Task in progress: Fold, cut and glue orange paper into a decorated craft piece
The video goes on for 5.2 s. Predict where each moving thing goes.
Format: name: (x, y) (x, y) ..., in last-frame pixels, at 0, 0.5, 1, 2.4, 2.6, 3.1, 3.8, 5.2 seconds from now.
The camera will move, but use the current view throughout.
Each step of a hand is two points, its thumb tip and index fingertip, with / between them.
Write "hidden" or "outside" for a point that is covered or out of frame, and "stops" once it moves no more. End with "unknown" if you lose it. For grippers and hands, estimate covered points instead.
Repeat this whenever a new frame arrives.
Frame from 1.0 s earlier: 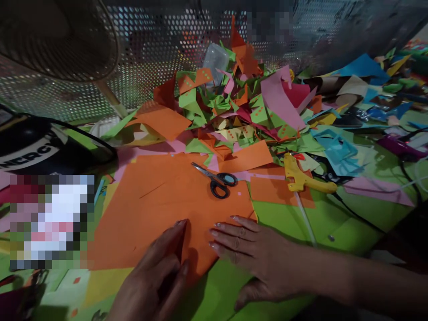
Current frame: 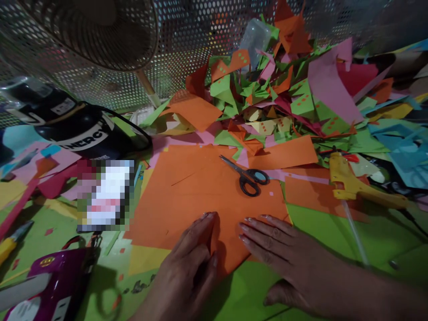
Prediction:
folded orange paper triangle: (231, 230) (230, 228) (230, 228) (237, 227) (242, 224) (229, 238) (229, 239) (222, 261)
left hand: (215, 256)/(215, 273) (217, 261)/(212, 270) (217, 260)/(211, 271) (211, 257)/(249, 247) (209, 258)/(244, 247) (164, 299)/(211, 286) (158, 303)/(204, 298) (207, 303)/outside
right hand: (266, 306)/(240, 242) (265, 300)/(240, 241) (263, 303)/(239, 242) (277, 302)/(254, 221) (279, 284)/(262, 212) (280, 265)/(271, 202) (282, 271)/(276, 213) (309, 259)/(306, 233)

